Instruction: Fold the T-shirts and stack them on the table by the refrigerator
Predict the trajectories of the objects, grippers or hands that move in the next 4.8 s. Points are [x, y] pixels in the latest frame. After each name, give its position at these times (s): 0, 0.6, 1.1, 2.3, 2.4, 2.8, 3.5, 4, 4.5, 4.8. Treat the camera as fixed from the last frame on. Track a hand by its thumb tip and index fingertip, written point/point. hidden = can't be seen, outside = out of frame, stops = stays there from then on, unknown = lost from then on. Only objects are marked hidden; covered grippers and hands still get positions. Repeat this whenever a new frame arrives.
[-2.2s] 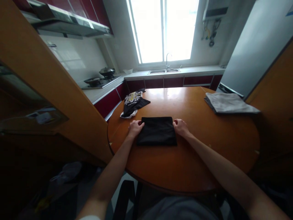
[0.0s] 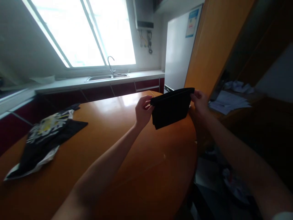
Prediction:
folded plain black T-shirt: [171, 108] [172, 99] [171, 103] [172, 102] [172, 103] stops
left hand: [155, 104]/[150, 98] [160, 96]/[155, 92] unknown

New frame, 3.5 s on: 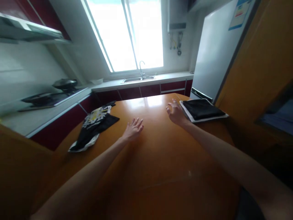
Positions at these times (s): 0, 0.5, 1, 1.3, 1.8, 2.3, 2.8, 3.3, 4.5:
black T-shirt with white and yellow print: [95, 124] [95, 124] [95, 124] [96, 124] [97, 124] [112, 113] [133, 126] [139, 128] [137, 128]
left hand: [142, 125]/[142, 120] [135, 146]/[134, 137] [109, 137]/[110, 134] [87, 144]/[89, 144] [85, 139]/[81, 137] [140, 117]/[143, 112] [108, 139]/[112, 131] [112, 135]/[116, 135] [94, 130]/[99, 128]
right hand: [167, 108]/[168, 104] [147, 142]/[148, 135] [148, 142]/[149, 135] [148, 142]/[149, 135] [148, 142]/[149, 135] [156, 129]/[159, 123] [152, 137]/[154, 132] [171, 132]/[169, 129] [172, 100]/[171, 102]

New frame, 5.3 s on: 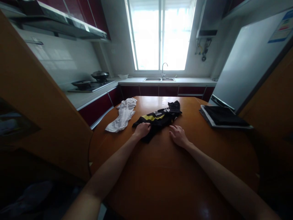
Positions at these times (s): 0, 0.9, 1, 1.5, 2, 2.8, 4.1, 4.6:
black T-shirt with white and yellow print: [158, 120] [170, 126] [169, 126] [169, 125] [169, 143] [170, 140] [167, 135] [169, 128]
left hand: [151, 126]/[151, 128] [128, 115]/[127, 113] [136, 117]/[137, 113] [149, 144]/[151, 142] [152, 121]/[151, 121] [155, 103]/[153, 103] [157, 111]/[159, 111] [186, 149]/[188, 146]
right hand: [170, 131]/[170, 126] [194, 121]/[198, 116] [192, 122]/[196, 117] [181, 147]/[174, 145] [186, 121]/[185, 121] [195, 104]/[195, 103] [187, 105]/[186, 104] [201, 146]/[198, 147]

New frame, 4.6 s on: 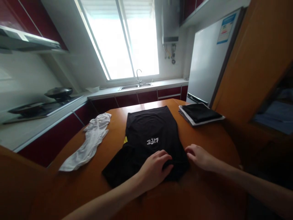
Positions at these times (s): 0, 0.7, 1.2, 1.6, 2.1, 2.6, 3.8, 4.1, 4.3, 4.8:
black T-shirt with white and yellow print: [151, 142] [147, 143] [145, 144] [149, 144] [151, 145] [153, 144] [156, 148] stops
left hand: [172, 166]/[174, 161] [164, 136]/[164, 135] [161, 136]/[162, 133] [162, 135]/[164, 135] [169, 140]/[170, 140] [168, 185]/[174, 177] [130, 164]/[128, 154] [124, 154]/[123, 155] [131, 162]/[126, 159] [127, 160]/[125, 160]
right hand: [188, 154]/[185, 156] [177, 143]/[176, 140] [166, 138]/[169, 139] [190, 129]/[189, 129] [197, 131]/[198, 136] [199, 130]/[196, 128] [165, 139]/[164, 142] [169, 141]/[167, 143] [171, 140]/[169, 142] [171, 140]/[170, 141]

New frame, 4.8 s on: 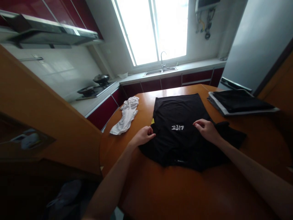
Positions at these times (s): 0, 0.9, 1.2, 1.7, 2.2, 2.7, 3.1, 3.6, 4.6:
left hand: [153, 134]/[151, 134] [139, 132]/[141, 128] [136, 131]/[139, 129] [132, 135]/[135, 125] [159, 165]/[165, 160] [165, 178]/[168, 181] [176, 141]/[178, 133] [178, 150]/[178, 135] [173, 141]/[171, 135]
right hand: [196, 124]/[193, 125] [194, 126]/[192, 127] [193, 128]/[191, 128] [196, 172]/[188, 164] [206, 168]/[201, 172] [218, 185]/[215, 189] [184, 141]/[177, 135] [180, 149]/[179, 134] [183, 142]/[185, 131]

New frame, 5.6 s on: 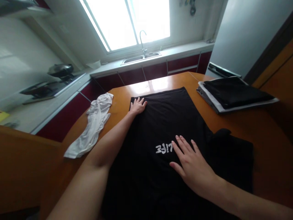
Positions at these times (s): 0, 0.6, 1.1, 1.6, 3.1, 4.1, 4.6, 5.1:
left hand: [147, 101]/[143, 99] [139, 103]/[140, 100] [140, 102]/[136, 98] [139, 101]/[134, 97] [140, 112]/[138, 107] [133, 105]/[131, 103] [133, 101]/[132, 101] [133, 98]/[131, 93]
right hand: [169, 162]/[169, 142] [178, 103]/[177, 96] [175, 93]/[180, 88] [173, 91]/[176, 86] [165, 154]/[165, 140] unknown

